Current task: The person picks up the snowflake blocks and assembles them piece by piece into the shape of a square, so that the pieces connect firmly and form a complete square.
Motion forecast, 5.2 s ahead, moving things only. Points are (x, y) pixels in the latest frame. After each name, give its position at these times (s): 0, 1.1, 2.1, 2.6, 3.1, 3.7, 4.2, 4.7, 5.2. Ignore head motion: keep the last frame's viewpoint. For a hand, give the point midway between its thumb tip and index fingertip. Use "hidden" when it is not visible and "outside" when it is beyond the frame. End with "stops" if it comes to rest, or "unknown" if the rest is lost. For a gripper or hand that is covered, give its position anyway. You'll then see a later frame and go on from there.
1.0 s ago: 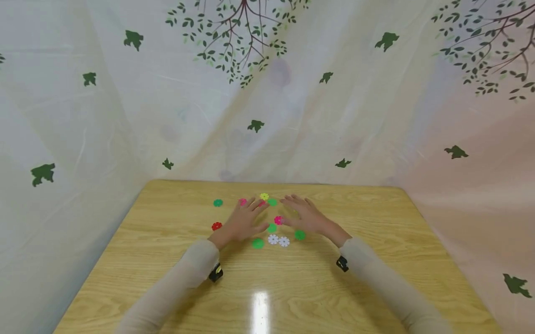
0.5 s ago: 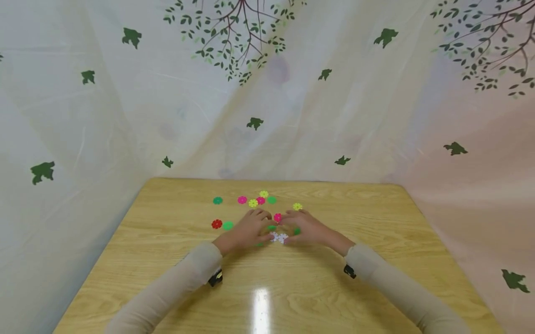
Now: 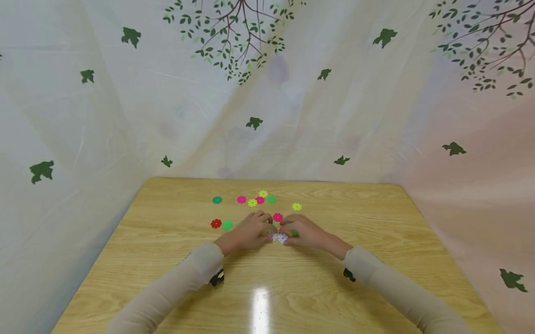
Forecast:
white snowflake block: (275, 238) (270, 226) (269, 194) (271, 192) (272, 192) (272, 193) (272, 194) (266, 193) (263, 193)
white snowflake block: (283, 238) (284, 224) (277, 190) (277, 187) (277, 186) (277, 187) (277, 190) (272, 189) (269, 188)
left hand: (276, 236) (273, 224) (269, 190) (271, 187) (272, 187) (272, 188) (272, 190) (268, 189) (264, 188)
right hand: (282, 240) (284, 225) (277, 190) (278, 185) (279, 185) (279, 187) (278, 189) (277, 188) (280, 213)

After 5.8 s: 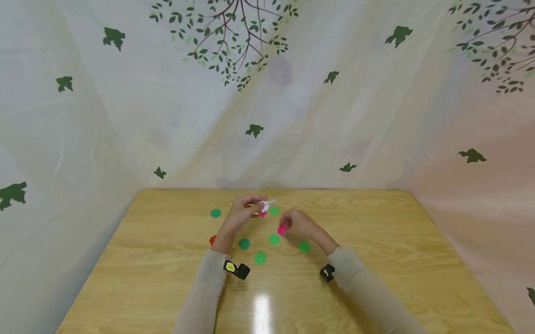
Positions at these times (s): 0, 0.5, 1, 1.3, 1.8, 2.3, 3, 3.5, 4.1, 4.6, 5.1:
white snowflake block: (265, 206) (265, 208) (263, 207) (263, 207) (263, 207) (262, 207) (259, 206) (260, 207) (259, 206) (256, 205) (249, 203)
pink snowflake block: (282, 229) (282, 228) (282, 211) (282, 200) (279, 200) (279, 203) (276, 205) (277, 203) (276, 205) (273, 202) (267, 201)
right hand: (283, 231) (282, 230) (281, 211) (282, 198) (279, 197) (279, 198) (277, 200) (277, 198) (277, 199) (277, 201) (274, 234)

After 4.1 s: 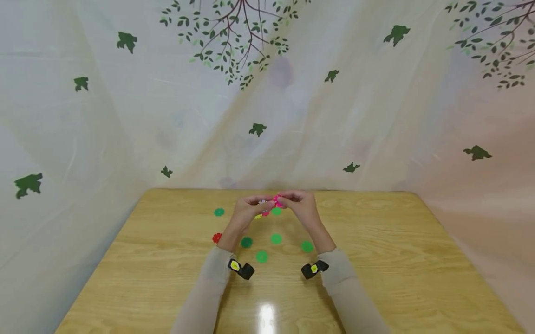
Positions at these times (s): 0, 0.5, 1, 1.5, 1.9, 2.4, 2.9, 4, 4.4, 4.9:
white snowflake block: (262, 203) (258, 203) (252, 201) (249, 201) (250, 202) (250, 202) (251, 201) (254, 203) (255, 202) (252, 205)
pink snowflake block: (278, 201) (275, 199) (269, 198) stops
light green snowflake block: (277, 239) (277, 239) (277, 239) (278, 236) (280, 222) (278, 198) stops
left hand: (275, 201) (271, 199) (267, 196) (265, 196) (266, 198) (267, 198) (268, 198) (272, 199) stops
right hand: (279, 196) (279, 199) (276, 233) (278, 237) (280, 221) (279, 197) (277, 198) stops

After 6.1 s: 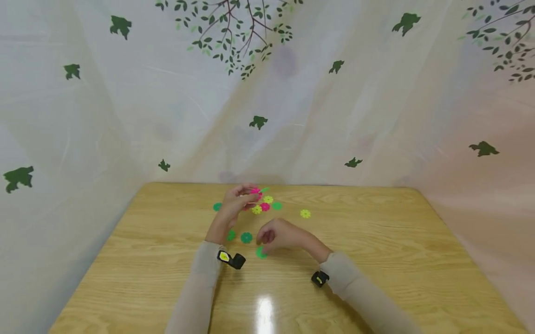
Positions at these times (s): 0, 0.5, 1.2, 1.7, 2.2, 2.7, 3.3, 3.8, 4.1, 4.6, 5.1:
pink snowflake block: (255, 191) (255, 192) (254, 192) (257, 193) (260, 195) (262, 196) (264, 196) (265, 196) (267, 196) (269, 208) (264, 208)
light green snowflake block: (265, 190) (264, 190) (261, 188) (264, 192) (269, 194) (271, 197) (273, 196) (275, 197) (278, 197) hidden hidden
light green snowflake block: (262, 252) (263, 251) (274, 217) (282, 197) (280, 193) (279, 192) (279, 192) (279, 193) (280, 193) (281, 194) (272, 191)
left hand: (259, 192) (260, 190) (257, 189) (262, 192) (265, 195) (267, 196) (270, 196) (272, 197) (274, 197) (277, 197) (271, 194)
right hand: (261, 248) (264, 252) (273, 216) (281, 195) (281, 190) (280, 189) (282, 190) (282, 191) (283, 190) (282, 189) (281, 194)

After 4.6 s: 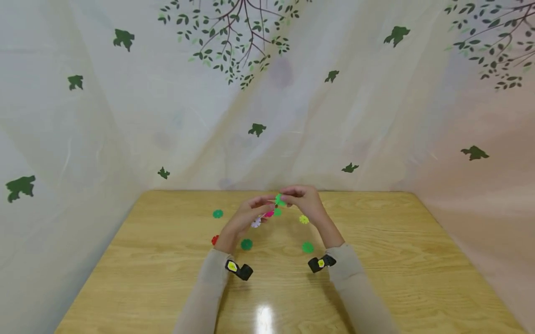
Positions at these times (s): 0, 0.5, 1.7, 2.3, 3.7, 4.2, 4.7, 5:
white snowflake block: (256, 223) (255, 228) (249, 228) (251, 229) (258, 231) stops
pink snowflake block: (268, 213) (264, 214) (253, 211) (256, 212) (261, 213) stops
light green snowflake block: (280, 199) (271, 197) (257, 195) (260, 196) (263, 196) stops
light green snowflake block: (308, 248) (308, 248) (297, 233) (276, 196) stops
left hand: (276, 202) (270, 199) (257, 196) (259, 196) (262, 196) stops
right hand: (281, 195) (280, 200) (297, 232) (276, 197) (274, 197) stops

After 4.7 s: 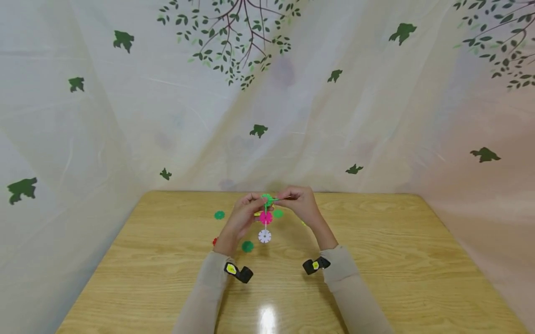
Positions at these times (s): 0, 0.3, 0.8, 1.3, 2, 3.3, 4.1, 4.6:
white snowflake block: (265, 237) (262, 236) (254, 231) (253, 230) (254, 231) (259, 231) stops
white snowflake block: (266, 226) (263, 227) (254, 221) (253, 221) (254, 222) (259, 222) stops
pink snowflake block: (266, 218) (264, 217) (255, 214) (253, 213) (255, 214) (259, 216) stops
light green snowflake block: (267, 208) (264, 208) (255, 205) (253, 204) (255, 206) hidden hidden hidden
light green snowflake block: (267, 199) (265, 200) (257, 197) (252, 196) (254, 195) (257, 197) stops
light green snowflake block: (275, 199) (273, 199) (265, 196) (260, 195) (261, 197) hidden hidden hidden
yellow snowflake block: (305, 222) (305, 222) (305, 222) (306, 221) (296, 212) (276, 196) stops
right hand: (276, 202) (273, 201) (290, 207) (307, 221) (297, 211) (278, 194) stops

